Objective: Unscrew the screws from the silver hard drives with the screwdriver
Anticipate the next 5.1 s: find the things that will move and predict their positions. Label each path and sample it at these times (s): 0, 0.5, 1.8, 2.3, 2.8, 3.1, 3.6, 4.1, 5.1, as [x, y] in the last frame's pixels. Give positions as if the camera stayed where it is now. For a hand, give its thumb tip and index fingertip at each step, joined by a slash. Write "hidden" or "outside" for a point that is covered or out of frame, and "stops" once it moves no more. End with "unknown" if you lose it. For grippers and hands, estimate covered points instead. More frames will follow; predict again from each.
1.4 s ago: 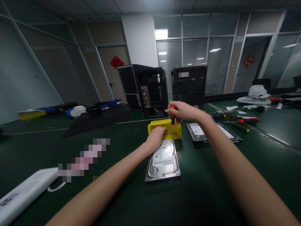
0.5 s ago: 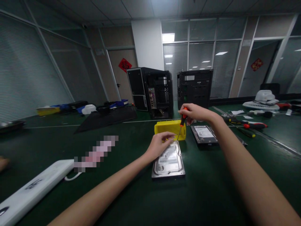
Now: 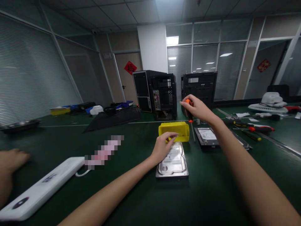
orange and black screwdriver: [190, 117] [194, 121] [201, 129] [201, 129] [201, 130] stops
left hand: [175, 139]/[179, 136] [183, 151]/[190, 145] [189, 161]/[187, 157] [189, 155]/[188, 154] unknown
right hand: [182, 105]/[183, 105] [184, 119]/[182, 114] [183, 128]/[189, 128] [186, 129]/[188, 129] [186, 130]/[189, 130] [186, 131]/[188, 132] [186, 131]/[189, 131] [187, 132]/[190, 133] [186, 133]/[190, 134]

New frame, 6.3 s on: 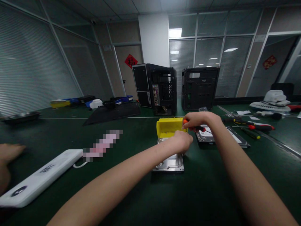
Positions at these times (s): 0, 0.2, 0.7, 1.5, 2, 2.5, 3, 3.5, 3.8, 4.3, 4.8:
left hand: [185, 154]/[188, 148] [185, 146]/[184, 146] [182, 150]/[180, 148] [181, 150]/[180, 150] [181, 151]/[180, 150] [180, 150]/[181, 151] [182, 151]/[180, 151] [182, 152]/[181, 151] [181, 142]/[180, 142] [181, 147]/[182, 143] [183, 150]/[183, 150]

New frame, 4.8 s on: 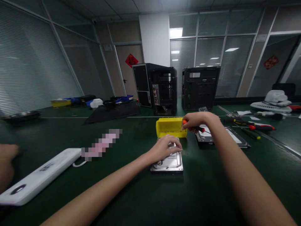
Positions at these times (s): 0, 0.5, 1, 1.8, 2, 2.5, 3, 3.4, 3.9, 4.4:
left hand: [182, 150]/[182, 150] [180, 150]/[179, 149] [181, 150]/[181, 149] [191, 154]/[188, 153] [191, 154]/[189, 151] [187, 151]/[187, 152] [188, 154]/[188, 153] [187, 149]/[185, 148] [181, 150]/[180, 149] [202, 170]/[207, 165]

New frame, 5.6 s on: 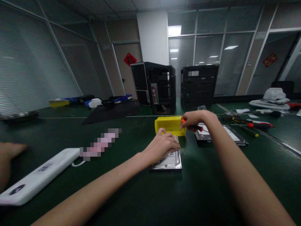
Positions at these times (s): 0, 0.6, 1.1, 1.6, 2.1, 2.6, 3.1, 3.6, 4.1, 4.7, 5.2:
left hand: [179, 150]/[182, 150] [178, 149]/[182, 151] [178, 149]/[183, 150] [180, 156]/[185, 149] [179, 159]/[183, 149] [177, 155]/[182, 149] [179, 150]/[181, 149] stops

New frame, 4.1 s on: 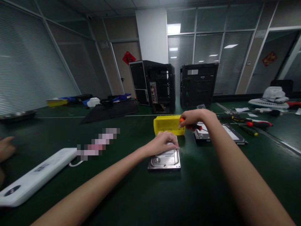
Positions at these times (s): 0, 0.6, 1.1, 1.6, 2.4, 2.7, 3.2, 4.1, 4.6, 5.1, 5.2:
orange and black screwdriver: [197, 126] [197, 127] [197, 127] [196, 127] [191, 116] [185, 121] [178, 126] stops
left hand: [179, 149]/[178, 149] [179, 148]/[178, 148] [179, 148]/[178, 148] [179, 147]/[178, 147] [179, 154]/[181, 149] [181, 159]/[183, 150] stops
right hand: [180, 129]/[186, 129] [180, 130]/[185, 129] [180, 130]/[185, 129] [180, 130]/[185, 130] [178, 103]/[184, 108] [171, 112]/[176, 112] [171, 118]/[171, 118] [169, 119]/[169, 119] [170, 119]/[170, 119] [169, 121]/[169, 121] [169, 121]/[169, 122]

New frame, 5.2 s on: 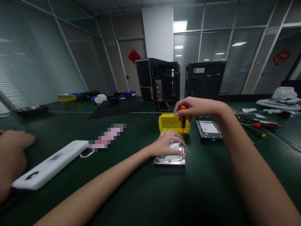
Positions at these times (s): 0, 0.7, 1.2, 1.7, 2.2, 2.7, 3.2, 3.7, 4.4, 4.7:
left hand: [184, 155]/[186, 147] [185, 156]/[187, 145] [184, 155]/[186, 147] [184, 155]/[185, 147] [185, 145]/[185, 146] [185, 146]/[184, 145] [180, 130]/[184, 144] stops
right hand: [176, 117]/[176, 118] [177, 116]/[174, 113] [181, 113]/[175, 111] [179, 115]/[179, 112] [180, 116]/[176, 113] [181, 116]/[175, 113] stops

